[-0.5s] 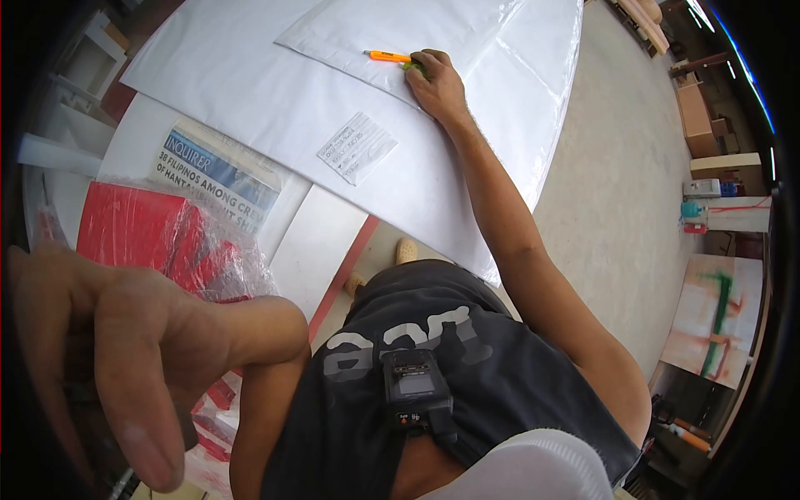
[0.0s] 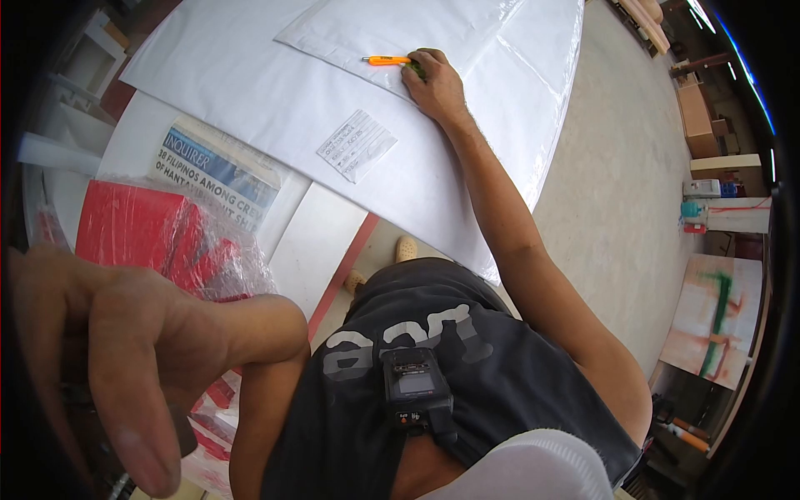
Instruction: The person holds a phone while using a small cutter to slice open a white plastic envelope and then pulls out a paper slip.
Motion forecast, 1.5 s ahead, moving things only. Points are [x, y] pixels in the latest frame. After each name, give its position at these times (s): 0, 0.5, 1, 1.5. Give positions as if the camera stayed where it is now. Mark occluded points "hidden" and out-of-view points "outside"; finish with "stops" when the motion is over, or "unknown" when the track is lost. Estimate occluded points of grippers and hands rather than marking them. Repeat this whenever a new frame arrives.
dark smartphone: [122, 422] [121, 420] [114, 399] [91, 412]

